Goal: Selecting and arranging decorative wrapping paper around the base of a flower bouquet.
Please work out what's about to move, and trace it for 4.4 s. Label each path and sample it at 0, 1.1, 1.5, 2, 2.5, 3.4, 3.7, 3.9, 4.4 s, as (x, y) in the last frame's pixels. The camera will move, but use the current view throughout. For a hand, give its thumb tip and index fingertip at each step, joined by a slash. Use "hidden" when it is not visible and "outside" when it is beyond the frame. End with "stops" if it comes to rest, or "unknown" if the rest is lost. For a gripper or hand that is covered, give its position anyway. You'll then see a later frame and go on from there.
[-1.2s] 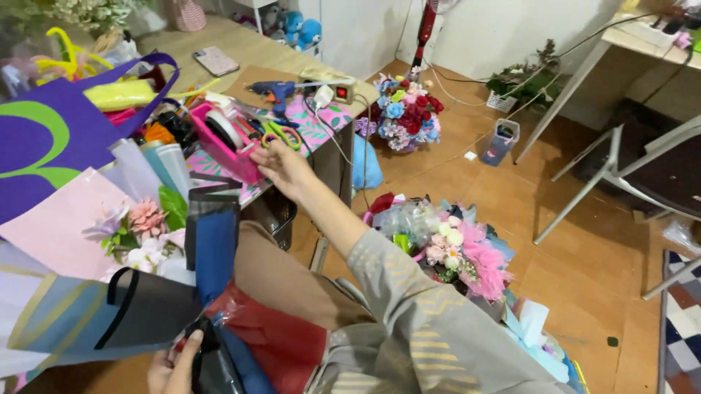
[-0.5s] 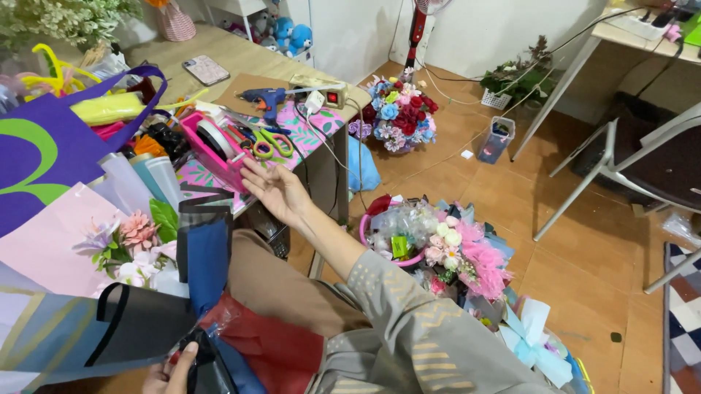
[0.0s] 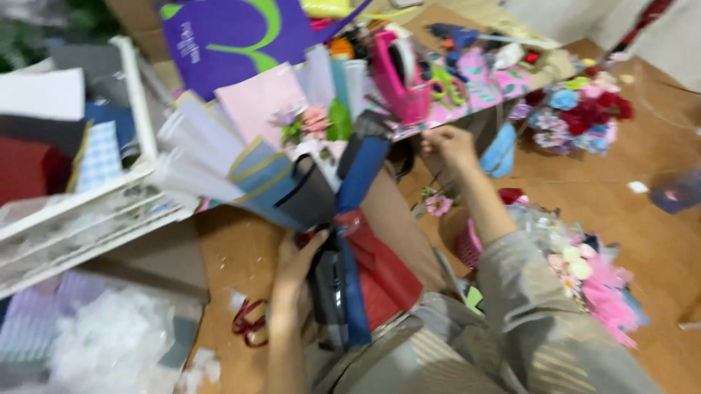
small strip of clear tape: (425, 132) (359, 199) (324, 234) (315, 233) (319, 228) (320, 228) (323, 225) (323, 224) hidden
left hand: (336, 225)/(314, 215) (315, 235)/(300, 210) (314, 236)/(312, 227) (312, 238)/(312, 229) (313, 237)/(308, 221) (304, 234)/(307, 226) stops

